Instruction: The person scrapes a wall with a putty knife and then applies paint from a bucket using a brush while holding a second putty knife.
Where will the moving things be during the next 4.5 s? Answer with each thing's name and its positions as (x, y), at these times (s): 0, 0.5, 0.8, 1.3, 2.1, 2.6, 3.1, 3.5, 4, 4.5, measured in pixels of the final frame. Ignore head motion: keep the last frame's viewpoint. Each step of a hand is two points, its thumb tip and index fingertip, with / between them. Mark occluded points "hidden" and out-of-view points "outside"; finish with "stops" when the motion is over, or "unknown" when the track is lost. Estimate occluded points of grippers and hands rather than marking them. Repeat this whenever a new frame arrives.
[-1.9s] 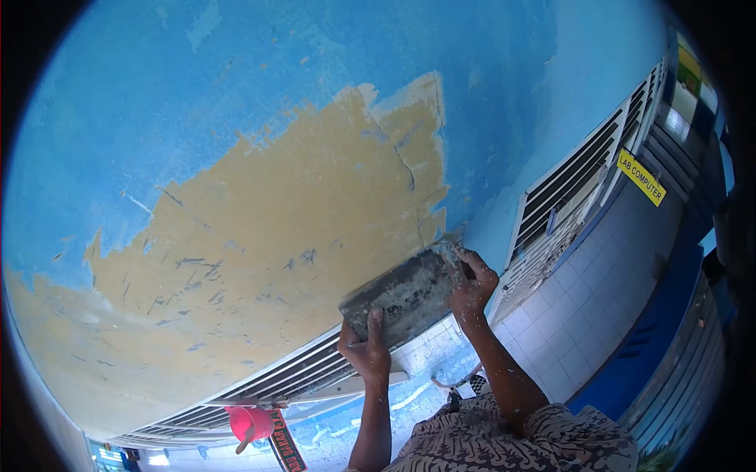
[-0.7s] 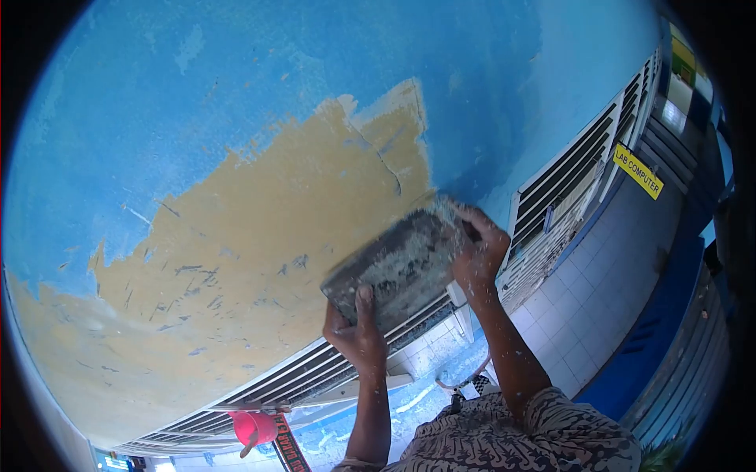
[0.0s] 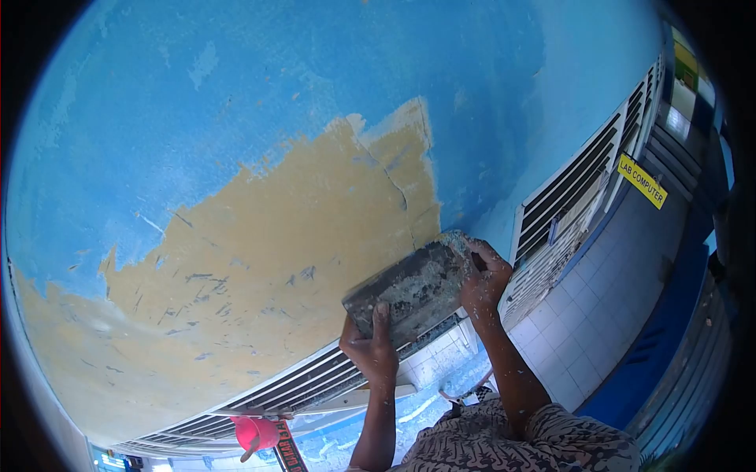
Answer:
wide metal putty knife: (409, 290) (383, 232) (430, 317) (410, 386) (373, 414) (379, 418) (379, 421) (384, 390) (398, 395) (414, 359)
left hand: (381, 306)/(374, 301) (349, 256)/(343, 245) (412, 329)/(408, 324) (412, 387)/(406, 377) (355, 422)/(351, 417) (363, 426)/(362, 426) (359, 427)/(369, 427) (328, 431)/(346, 438) (359, 423)/(351, 408) (398, 421)/(402, 417)
right hand: (460, 252)/(461, 239) (456, 176)/(454, 152) (472, 288)/(470, 277) (417, 393)/(404, 376) (452, 397)/(443, 374) (454, 400)/(446, 379) (404, 421)/(383, 406) (398, 403)/(395, 390) (402, 408)/(402, 387) (431, 334)/(431, 320)

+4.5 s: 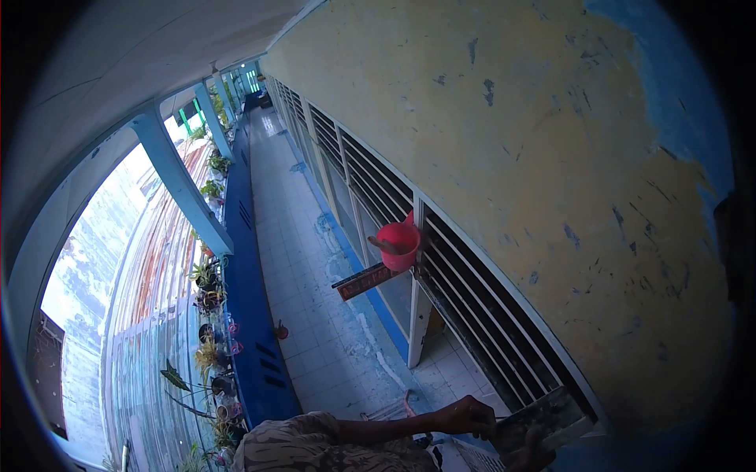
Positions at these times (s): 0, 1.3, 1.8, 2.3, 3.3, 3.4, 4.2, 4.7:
wide metal putty knife: (539, 425) (517, 419) (538, 423) (543, 427) (533, 429) (561, 443) (532, 430) (583, 471)
left hand: (492, 430)/(491, 430) (490, 404)/(494, 401) (490, 419)/(493, 415) (482, 423)/(486, 417) (493, 415)/(492, 415) (485, 422)/(485, 420) (494, 429)/(489, 430) (478, 428)/(468, 428)
right hand: (550, 429)/(558, 425) (502, 435)/(528, 420) (533, 432)/(562, 437) (534, 439)/(564, 443) (524, 431)/(532, 428) (548, 449)/(564, 445) (525, 438)/(528, 433) outside/(588, 471)

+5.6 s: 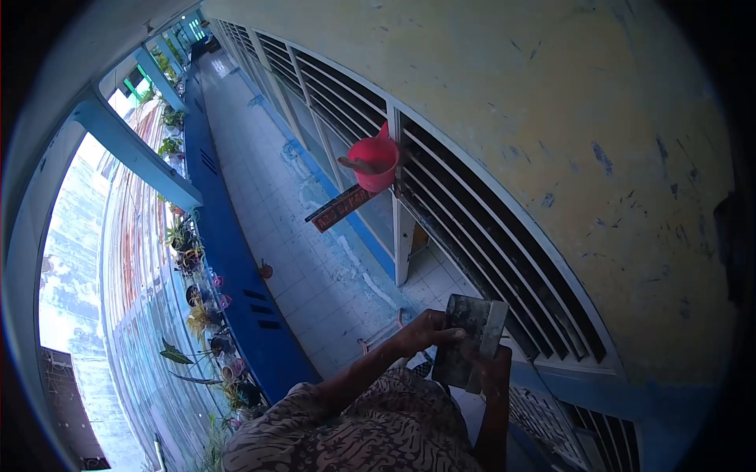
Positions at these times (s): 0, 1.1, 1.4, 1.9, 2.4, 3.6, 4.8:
wide metal putty knife: (470, 341) (373, 358) (371, 358) (372, 356) (370, 354) (339, 402) (354, 354)
wide paintbrush: (358, 165) (351, 164) (361, 159) (372, 142) (378, 136) (384, 146) (424, 189)
left hand: (458, 335)/(459, 334) (357, 352)/(360, 355) (354, 355)/(358, 358) (356, 351)/(359, 356) (356, 348)/(358, 353) (338, 402)/(334, 411) (351, 349)/(346, 353)
right hand: (469, 347)/(475, 341) (341, 171)/(350, 160) (349, 150)/(358, 155) (367, 128)/(378, 127) (382, 128)/(391, 125) (394, 148)/(398, 145) (455, 209)/(435, 202)

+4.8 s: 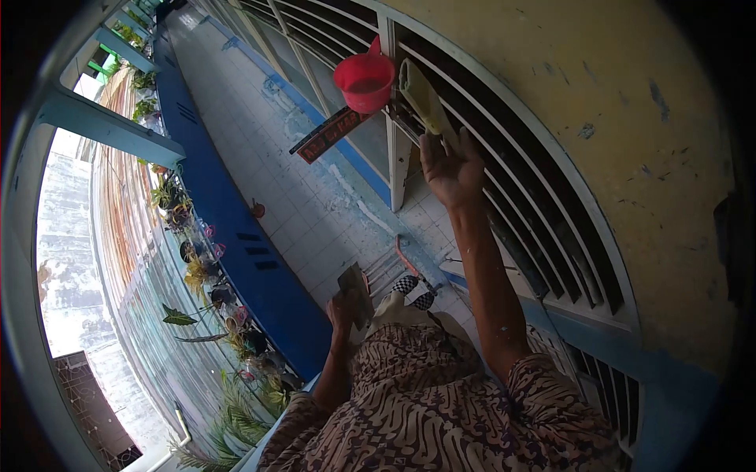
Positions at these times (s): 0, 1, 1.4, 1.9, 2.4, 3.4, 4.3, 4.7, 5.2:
wide metal putty knife: (356, 295) (680, 349) hidden hidden hidden hidden (694, 120) (688, 123) (685, 115)
left hand: (352, 291)/(347, 295) (686, 353)/(694, 340) unknown

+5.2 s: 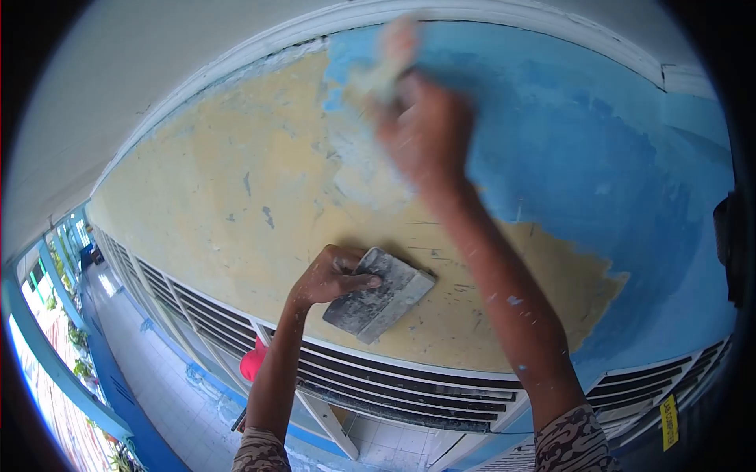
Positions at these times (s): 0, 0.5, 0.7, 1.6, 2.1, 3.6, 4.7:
wide metal putty knife: (379, 295) (374, 295) (373, 294) (374, 294) (363, 299) (380, 290) (377, 293)
wide paintbrush: (384, 73) (292, 81) (445, 30) (579, 156) hidden (681, 263) (676, 139)
right hand: (383, 100)/(387, 102) (285, 107)/(300, 109) (406, 35)/(427, 47) (550, 147)/(568, 136) (416, 249)/(415, 234) (668, 262)/(670, 275) (662, 127)/(665, 138)

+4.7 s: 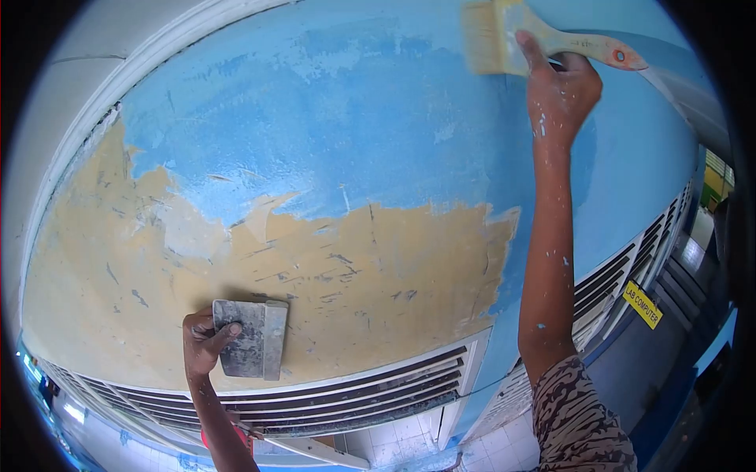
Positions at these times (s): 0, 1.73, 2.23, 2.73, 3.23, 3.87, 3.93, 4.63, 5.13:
wide metal putty knife: (252, 339) (247, 336) (294, 310) (287, 315) stops
wide paintbrush: (532, 39) (536, 214) (490, 207) (599, 114) (591, 106) (539, 107) (518, 97) (426, 49) (410, 26)
left hand: (238, 330)/(235, 326) (234, 323)/(231, 315) (280, 298)/(275, 291) (276, 305)/(271, 297) stops
right hand: (505, 30)/(516, 43) (544, 237)/(541, 234) (514, 197)/(516, 178) (587, 122)/(597, 117) (595, 123)/(598, 104) (554, 128)/(556, 99) (534, 116)/(540, 92) (448, 67)/(453, 53) (440, 45)/(437, 21)

